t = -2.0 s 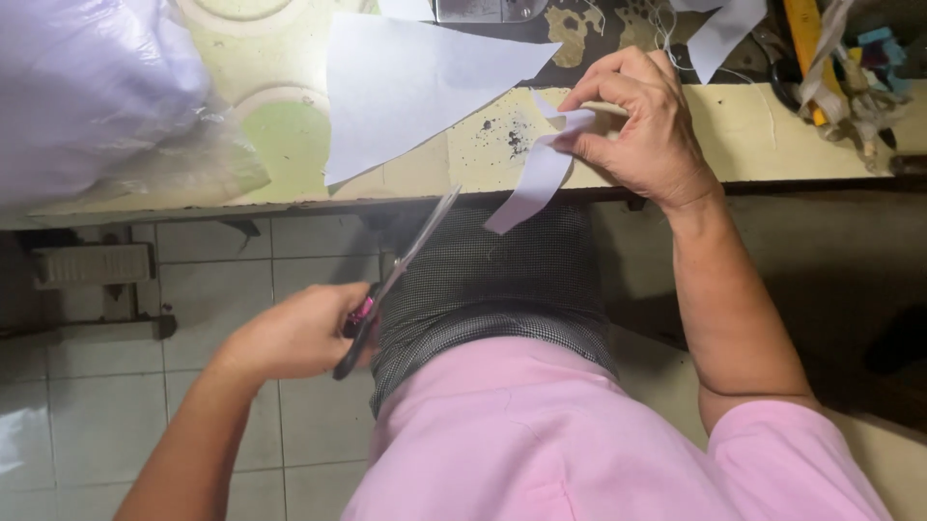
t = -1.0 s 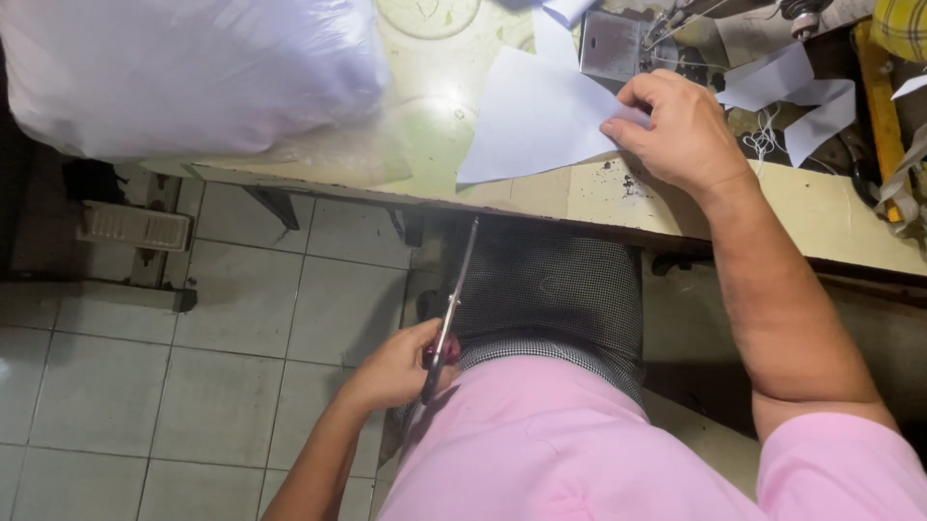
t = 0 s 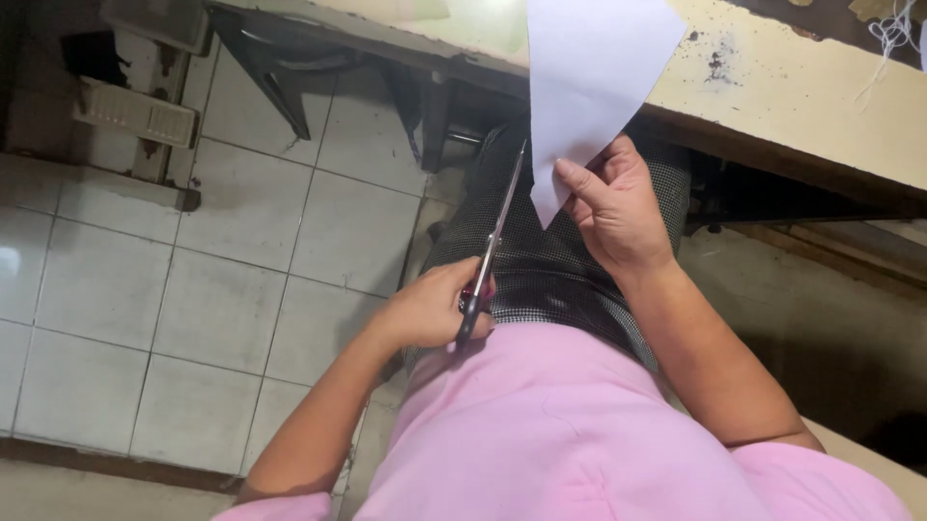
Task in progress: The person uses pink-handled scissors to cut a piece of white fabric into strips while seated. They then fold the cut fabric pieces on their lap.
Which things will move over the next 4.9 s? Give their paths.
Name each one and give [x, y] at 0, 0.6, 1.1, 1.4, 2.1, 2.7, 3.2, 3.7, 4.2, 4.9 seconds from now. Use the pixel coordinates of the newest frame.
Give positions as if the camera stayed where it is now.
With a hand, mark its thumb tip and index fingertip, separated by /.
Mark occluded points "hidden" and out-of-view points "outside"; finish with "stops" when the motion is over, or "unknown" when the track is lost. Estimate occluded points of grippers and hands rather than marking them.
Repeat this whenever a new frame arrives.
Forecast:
pink-handled scissors: [490, 249] [509, 244] [505, 247] [501, 248] [513, 243] [511, 246] [522, 236] [517, 237] [528, 217] [533, 221]
triangular white fabric piece: [591, 80] [597, 86] [591, 84] [592, 82] [583, 96] [575, 90] [569, 100] [565, 98] [574, 102] [592, 92]
left hand: [491, 333]/[487, 295] [499, 320]/[486, 292] [491, 319]/[480, 301] [494, 322]/[473, 306] [513, 312]/[488, 290] [505, 320]/[481, 303] [525, 304]/[498, 283] [516, 306]/[494, 288] [523, 291]/[496, 268] [525, 295]/[499, 278]
right hand: [561, 155]/[575, 132] [559, 166]/[581, 141] [558, 171]/[580, 147] [562, 169]/[584, 147] [562, 178]/[588, 151] [577, 156]/[592, 140] [567, 168]/[584, 150] [586, 151]/[593, 138] [581, 163]/[589, 155] [633, 156]/[696, 119]

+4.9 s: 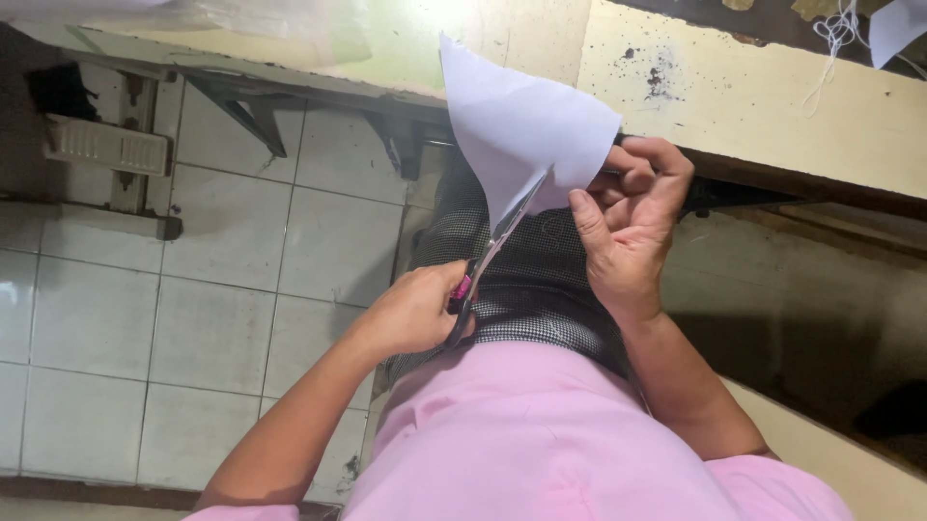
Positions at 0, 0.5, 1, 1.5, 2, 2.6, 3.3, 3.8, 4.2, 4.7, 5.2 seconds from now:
pink-handled scissors: [491, 246] [501, 237] [503, 227] [522, 198] [541, 159] [553, 133] [578, 102] [574, 96] [573, 91] [573, 79] [571, 65]
triangular white fabric piece: [521, 127] [525, 130] [526, 128] [530, 114] [551, 70] [564, 54] [575, 37] [573, 28] [576, 11] outside outside
left hand: [488, 323]/[462, 307] [499, 313]/[471, 293] [491, 301]/[470, 284] [514, 282]/[486, 260] [542, 256]/[507, 233] [550, 234]/[520, 215] [571, 221]/[543, 190] [564, 222]/[545, 187] [558, 219]/[540, 187] [560, 210]/[542, 185] [562, 206]/[554, 181]
right hand: [575, 184]/[634, 145] [557, 175]/[596, 143] [562, 169]/[602, 136] [565, 163]/[609, 124] [585, 127]/[632, 80] [601, 84]/[653, 19] [618, 65]/outside [618, 52]/outside [617, 47]/outside [619, 36]/outside [609, 39]/outside

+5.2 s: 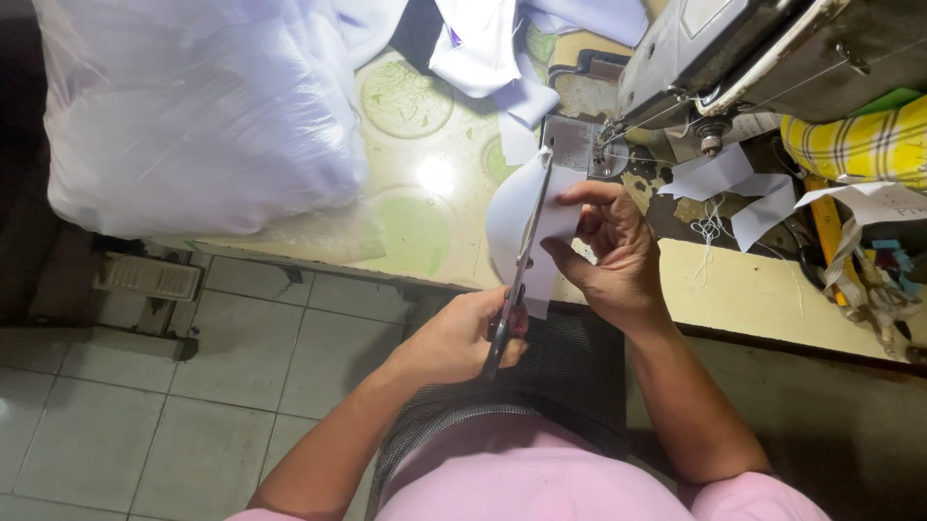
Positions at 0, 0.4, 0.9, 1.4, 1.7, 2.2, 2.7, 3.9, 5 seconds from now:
pink-handled scissors: [521, 263] [490, 247] [607, 330] [800, 271] [809, 261] [760, 378] [770, 256] [783, 245] [783, 245]
triangular white fabric piece: [519, 214] [489, 207] [489, 207] [489, 207] [489, 207] [489, 207] [489, 207] outside hidden
white fabric strip with slanted end: hidden [577, 249] [759, 340] [780, 351] [784, 373] [774, 367] [748, 370] [670, 334] [649, 330]
long white fabric strip: [521, 116] [521, 116] [521, 116] [521, 116] [521, 116] [521, 116] [521, 116] [521, 116] [524, 204]
left hand: [526, 352]/[520, 333] [494, 331]/[475, 303] [517, 378]/[503, 330] [741, 285]/[719, 211] [752, 226]/[747, 214] [708, 386]/[705, 281] [769, 235]/[773, 209] [586, 58]/[593, 65] [514, 179]/[518, 157]
right hand: [546, 245]/[568, 199] [585, 225]/[631, 177] [778, 318]/[809, 306] [808, 339]/[826, 330] [818, 355]/[836, 348] [787, 349]/[810, 342] [750, 375]/[757, 361] [664, 331]/[672, 310] [645, 333]/[652, 317]

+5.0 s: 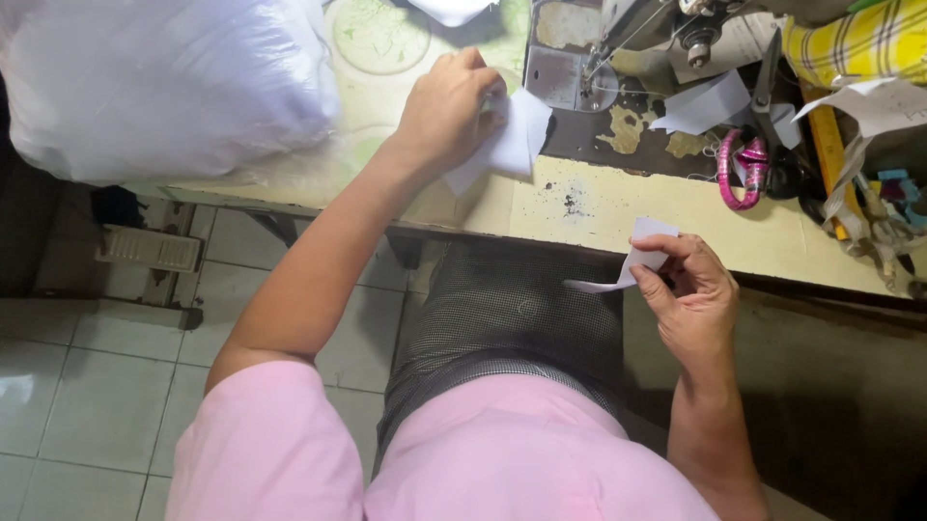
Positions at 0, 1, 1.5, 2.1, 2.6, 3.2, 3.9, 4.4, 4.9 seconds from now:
white fabric strip with slanted end: [637, 260] [649, 274] [666, 246] [714, 219] [628, 213] [646, 234] [613, 237] [593, 179] [547, 216]
long white fabric strip: [510, 137] [506, 114] [605, 215] [588, 167] [534, 130] [532, 147] [523, 122] stops
left hand: [499, 114]/[503, 89] [509, 56]/[492, 39] [630, 199]/[662, 145] [463, 175]/[480, 154] unknown
right hand: [634, 264]/[641, 247] [643, 276]/[656, 257] [686, 209]/[677, 192] [718, 150]/[730, 160] [611, 224]/[618, 214] [638, 225]/[632, 215] [622, 224]/[686, 182] [579, 257]/[585, 227] [614, 232]/[620, 226]

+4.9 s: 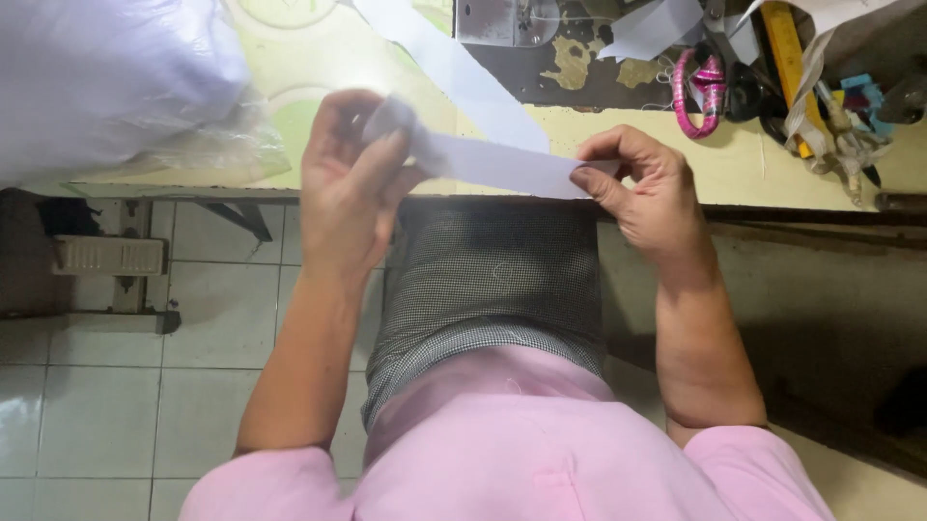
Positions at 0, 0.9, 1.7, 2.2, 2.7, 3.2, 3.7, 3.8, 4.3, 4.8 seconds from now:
short white fabric strip: [652, 29] [652, 29] [652, 29] [652, 29] [652, 29] [652, 29] [645, 23] [647, 22] [643, 27] [605, 95]
white fabric strip with slanted end: [492, 162] [500, 183] [515, 182] [517, 172] [523, 167] [532, 154] [523, 132] [515, 152] [441, 187] [292, 57]
left hand: [410, 133]/[384, 111] [494, 169]/[495, 156] [507, 163]/[504, 143] [507, 161]/[500, 134] [507, 155]/[510, 137] [513, 158]/[518, 156] [516, 154]/[513, 154] [518, 156]/[510, 144] [433, 154]/[435, 147] [449, 47]/outside
right hand: [570, 173]/[575, 165] [561, 161]/[558, 147] [558, 173]/[554, 164] [557, 173]/[554, 161] [555, 173]/[556, 158] [563, 161]/[562, 151] [633, 62]/[640, 47] [634, 57]/[641, 53] [670, 33]/[672, 24] [623, 79]/[618, 72]

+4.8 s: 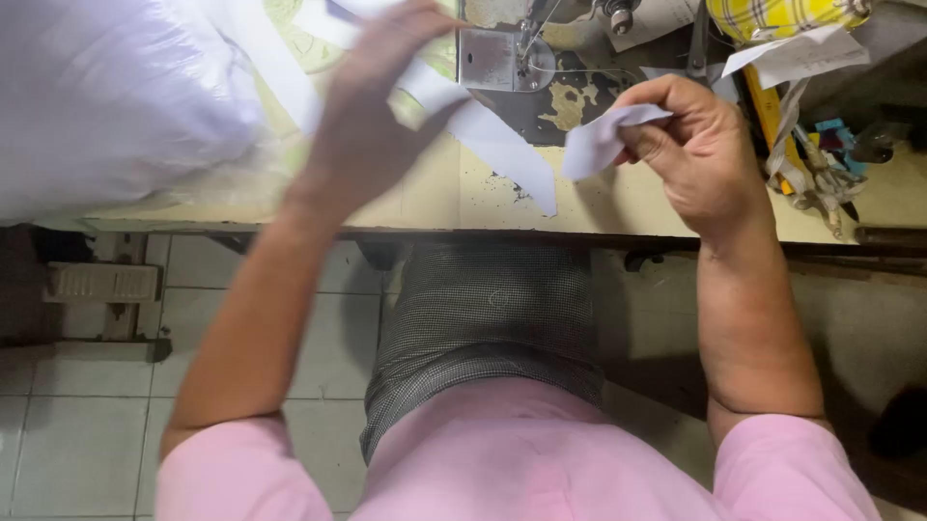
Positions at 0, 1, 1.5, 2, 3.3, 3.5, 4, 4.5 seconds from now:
short white fabric strip: [605, 137] [542, 204] [548, 201] [548, 196] [546, 192] stops
left hand: [461, 92]/[460, 32] [539, 204]/[531, 178] [533, 201]/[529, 186] [533, 204]/[528, 190] [527, 196]/[525, 190] [535, 193]/[526, 190] [544, 191]/[525, 196] [544, 192]/[522, 201]
right hand: [621, 122]/[616, 116] [554, 215]/[560, 200] [557, 216]/[563, 201] [560, 216]/[560, 206] [566, 187]/[562, 173] [564, 187]/[563, 174] [562, 188]/[566, 175] [566, 187]/[560, 163]

